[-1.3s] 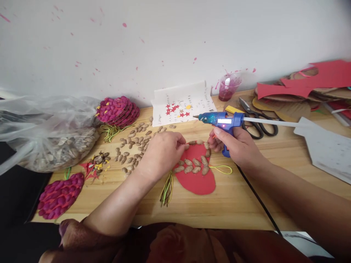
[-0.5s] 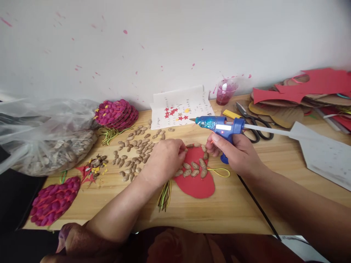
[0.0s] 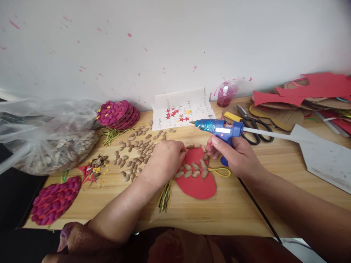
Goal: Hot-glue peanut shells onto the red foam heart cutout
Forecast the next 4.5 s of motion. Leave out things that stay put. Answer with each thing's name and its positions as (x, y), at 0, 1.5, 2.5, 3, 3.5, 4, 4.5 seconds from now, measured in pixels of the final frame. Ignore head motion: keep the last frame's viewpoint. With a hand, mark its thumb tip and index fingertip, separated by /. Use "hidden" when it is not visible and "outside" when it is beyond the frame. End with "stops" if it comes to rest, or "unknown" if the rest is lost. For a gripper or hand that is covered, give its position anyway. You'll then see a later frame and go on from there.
blue hot glue gun: (222, 131) (229, 143) (238, 139) (231, 149) stops
peanut shell: hidden (190, 147) (179, 138) (174, 142) stops
left hand: (183, 152)/(185, 155) (191, 149)/(189, 148) (180, 142)/(178, 142) (172, 145)/(172, 143) (174, 146)/(175, 144) stops
right hand: (212, 138)/(209, 147) (219, 152)/(213, 165) (229, 152)/(215, 161) (225, 159)/(215, 171) (226, 159)/(218, 175) (225, 159)/(219, 175) (225, 156)/(218, 172)

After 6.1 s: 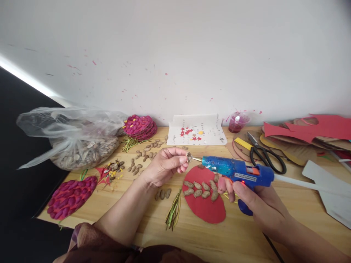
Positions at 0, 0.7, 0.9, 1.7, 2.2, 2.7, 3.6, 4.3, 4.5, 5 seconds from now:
blue hot glue gun: hidden (240, 174) (240, 175) (239, 176) (237, 165) (228, 161) stops
peanut shell: (189, 157) (188, 156) (188, 155) (188, 155) (189, 156) hidden hidden (195, 168) stops
left hand: (187, 159)/(185, 158) (187, 158)/(186, 157) (187, 158)/(185, 157) (187, 157)/(185, 157) (190, 160)/(186, 159) (191, 168)/(194, 169) (191, 167)/(191, 169) (189, 166)/(192, 166) (187, 166)/(192, 167) (190, 169)/(195, 169)

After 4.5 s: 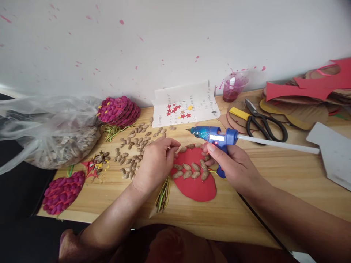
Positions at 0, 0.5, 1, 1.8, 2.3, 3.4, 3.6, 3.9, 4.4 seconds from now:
left hand: (174, 148)/(180, 148) (178, 151)/(183, 150) (179, 150)/(185, 151) (180, 150)/(186, 153) (178, 151)/(184, 148) (170, 163)/(184, 142) (169, 165)/(183, 143) (169, 165)/(183, 144) (168, 167)/(181, 146)

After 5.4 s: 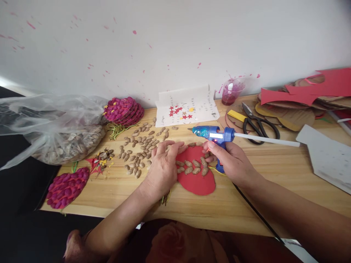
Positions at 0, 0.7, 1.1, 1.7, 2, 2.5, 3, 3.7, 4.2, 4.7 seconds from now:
left hand: (170, 161)/(183, 144) (168, 156)/(163, 133) (156, 154)/(154, 143) (138, 154)/(137, 149) (132, 151)/(131, 156) (159, 146)/(156, 135) (174, 134)/(175, 121) (165, 136)/(168, 137) (176, 154)/(180, 147) (183, 157)/(187, 140)

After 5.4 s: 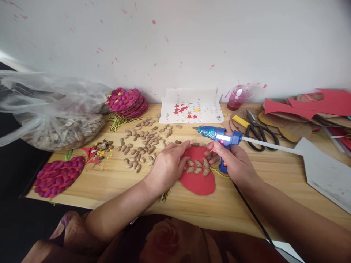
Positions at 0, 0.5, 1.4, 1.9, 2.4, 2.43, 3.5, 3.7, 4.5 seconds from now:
left hand: (185, 156)/(192, 142) (185, 156)/(191, 144) (178, 153)/(180, 148) (179, 152)/(186, 146) (180, 152)/(186, 148) (180, 152)/(186, 148) (186, 148)/(186, 147) stops

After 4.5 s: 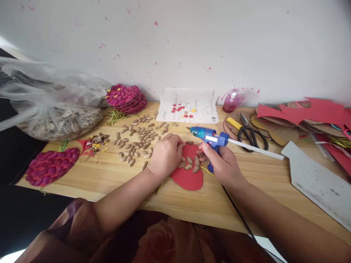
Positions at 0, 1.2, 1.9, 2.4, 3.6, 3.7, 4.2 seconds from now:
blue hot glue gun: (211, 138) (211, 138) (219, 134) (215, 137) (211, 139) stops
left hand: (180, 144)/(181, 146) (167, 142)/(164, 138) (168, 155)/(159, 155) (160, 144)/(159, 129) (49, 130)/(53, 131) (54, 138)/(62, 134) (67, 136)/(61, 125)

